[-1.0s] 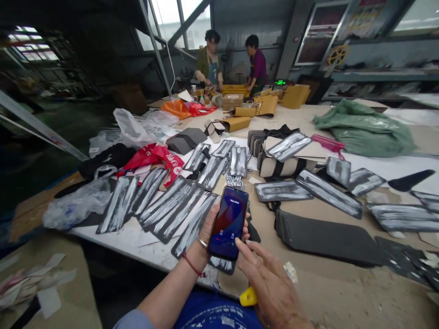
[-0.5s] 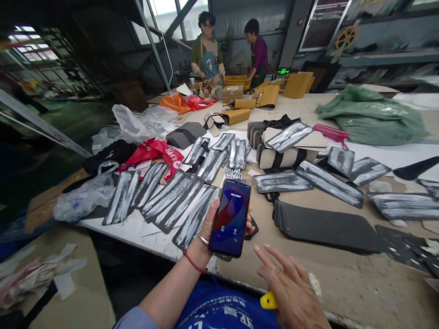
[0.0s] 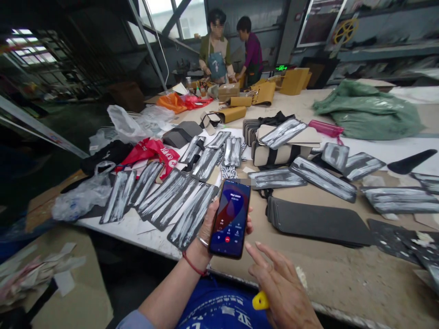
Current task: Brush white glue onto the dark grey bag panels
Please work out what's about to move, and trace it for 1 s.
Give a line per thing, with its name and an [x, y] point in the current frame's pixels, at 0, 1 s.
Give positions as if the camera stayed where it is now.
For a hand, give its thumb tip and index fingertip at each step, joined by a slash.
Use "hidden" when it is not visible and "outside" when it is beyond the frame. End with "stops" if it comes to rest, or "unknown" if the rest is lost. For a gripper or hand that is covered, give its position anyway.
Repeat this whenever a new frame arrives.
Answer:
black smartphone: [230, 219] [258, 222]
yellow-handled glue brush: [263, 300] [324, 268]
left hand: [216, 198]/[249, 209] [242, 200]/[276, 209]
right hand: [269, 278]/[249, 276] [312, 253]/[298, 249]

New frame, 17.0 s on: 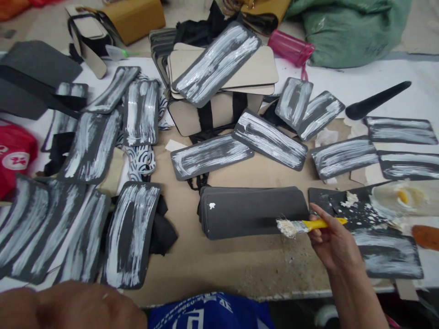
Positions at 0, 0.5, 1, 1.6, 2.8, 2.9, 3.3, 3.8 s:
yellow-handled glue brush: [311, 225] [272, 225] [267, 222] [266, 223] [239, 208] [246, 206] [314, 210] [311, 249]
right hand: [318, 212]/[310, 206] [279, 207]/[271, 201] [273, 206]/[267, 202] [273, 206]/[266, 202] [247, 203]/[244, 200] [254, 201]/[251, 200] [321, 203]/[316, 203] [320, 245]/[311, 238]

